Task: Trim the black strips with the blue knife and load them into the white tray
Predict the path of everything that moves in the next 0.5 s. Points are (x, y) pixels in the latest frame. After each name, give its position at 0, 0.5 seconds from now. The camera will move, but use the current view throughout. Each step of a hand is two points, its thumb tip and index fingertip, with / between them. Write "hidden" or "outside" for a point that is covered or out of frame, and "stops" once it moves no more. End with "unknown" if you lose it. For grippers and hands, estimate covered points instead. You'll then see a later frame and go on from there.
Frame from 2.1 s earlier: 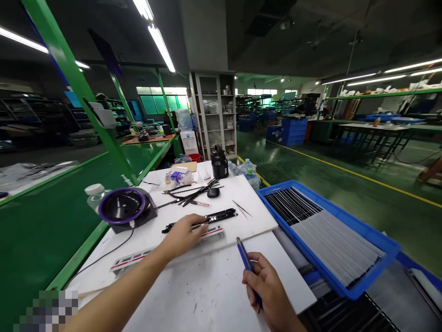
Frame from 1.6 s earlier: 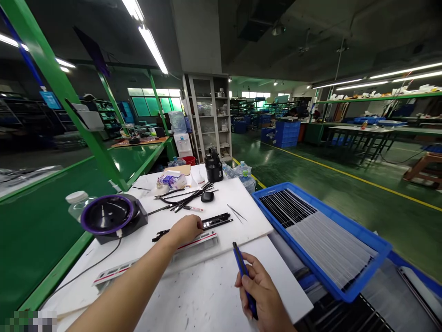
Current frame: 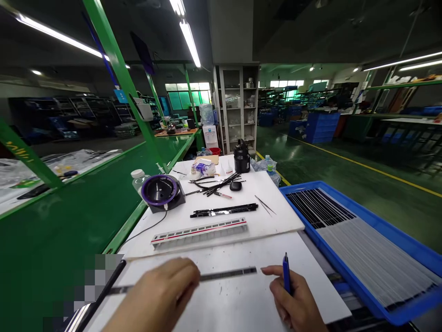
blue craft knife: (287, 277) (278, 274)
thin black strip: (188, 279) (208, 305)
left hand: (194, 278)/(196, 288) (209, 305)/(215, 312)
right hand: (271, 279)/(263, 271) (264, 281)/(262, 281)

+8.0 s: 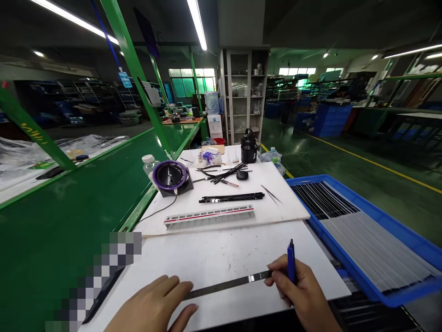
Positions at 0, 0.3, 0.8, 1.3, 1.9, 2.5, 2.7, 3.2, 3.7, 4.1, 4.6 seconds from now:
blue craft knife: (291, 264) (286, 273) (274, 281) (264, 284) (238, 311) outside outside outside stops
thin black strip: (197, 293) (191, 301) (207, 294) (234, 321) outside outside outside outside outside outside outside
right hand: (275, 270)/(270, 269) (269, 277)/(263, 276) (259, 288)/(251, 276) (251, 291)/(243, 288) outside/(232, 292) outside/(222, 318) outside/(224, 316) outside/(218, 321) outside/(219, 323) stops

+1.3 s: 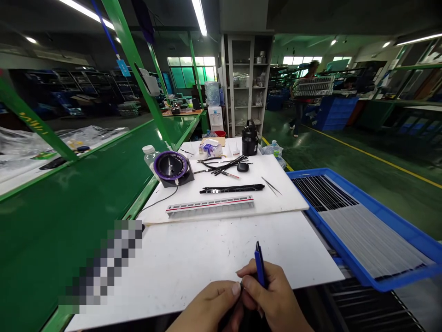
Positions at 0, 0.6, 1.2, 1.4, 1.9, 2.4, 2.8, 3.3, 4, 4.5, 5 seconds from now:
blue craft knife: (260, 268) (236, 292) (225, 311) (226, 311) (220, 314) stops
thin black strip: (231, 300) (174, 310) outside outside outside outside outside outside outside outside outside
right hand: (248, 274)/(241, 271) (239, 311)/(231, 276) (237, 328)/(221, 298) (238, 327)/(223, 297) (233, 329)/(217, 301) outside/(218, 303) outside/(219, 304) outside/(220, 302) outside/(219, 304) outside/(218, 303) outside/(219, 305)

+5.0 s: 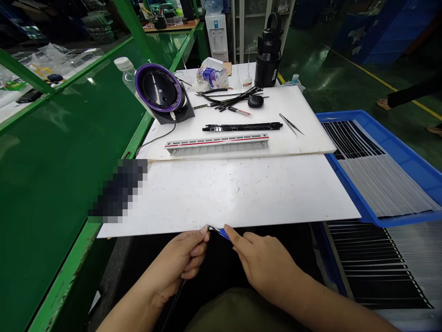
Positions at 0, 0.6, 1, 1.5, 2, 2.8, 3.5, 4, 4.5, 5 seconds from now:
left hand: (208, 225)/(205, 242) (210, 226)/(206, 242) (207, 227)/(204, 241) (210, 226)/(205, 241) (208, 234)/(211, 246) (210, 228)/(206, 243) (212, 229)/(205, 244) (212, 229)/(205, 245) (212, 228)/(205, 244) (212, 234)/(204, 249)
right hand: (240, 250)/(225, 228) (241, 251)/(224, 229) (245, 253)/(225, 229) (245, 257)/(225, 230) (242, 248)/(231, 226) (244, 254)/(221, 229) (245, 254)/(222, 229) (246, 254)/(222, 229) (246, 258)/(222, 230) (247, 253)/(226, 226)

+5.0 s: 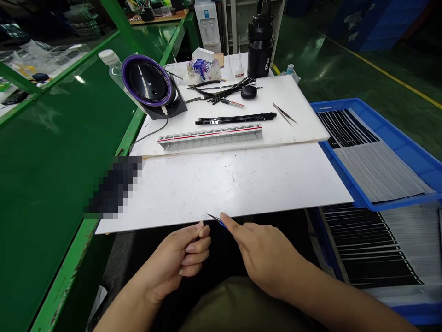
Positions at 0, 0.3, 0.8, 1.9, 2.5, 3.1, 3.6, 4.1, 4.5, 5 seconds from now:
left hand: (207, 225)/(200, 239) (206, 220)/(206, 236) (207, 220)/(206, 235) (202, 223)/(208, 234) (206, 222)/(202, 239) (208, 221)/(206, 236) stops
right hand: (242, 241)/(221, 216) (240, 242)/(220, 220) (242, 242)/(219, 219) (243, 235)/(223, 212) (238, 239)/(215, 218) (237, 244)/(216, 219) (238, 244)/(217, 219) (239, 245)/(216, 221) (239, 250)/(217, 220) (238, 245)/(217, 219)

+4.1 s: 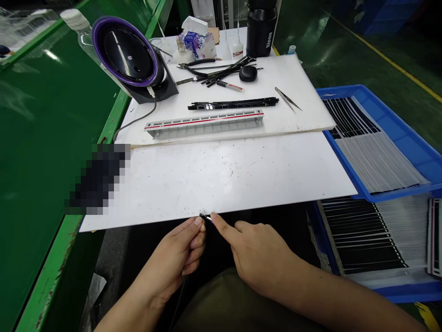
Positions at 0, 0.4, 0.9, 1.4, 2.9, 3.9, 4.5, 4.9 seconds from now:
blue craft knife: (213, 221) (212, 218) (212, 219) (213, 219) (220, 215) (213, 219) (224, 224) (221, 222)
thin black strip: (186, 269) (188, 268) (187, 269) (187, 270) (186, 263) (190, 251) (194, 244) (196, 243)
right hand: (238, 242)/(213, 216) (239, 246)/(214, 216) (237, 241)/(214, 214) (240, 242)/(215, 215) (243, 235)/(219, 208) (237, 241)/(213, 215) stops

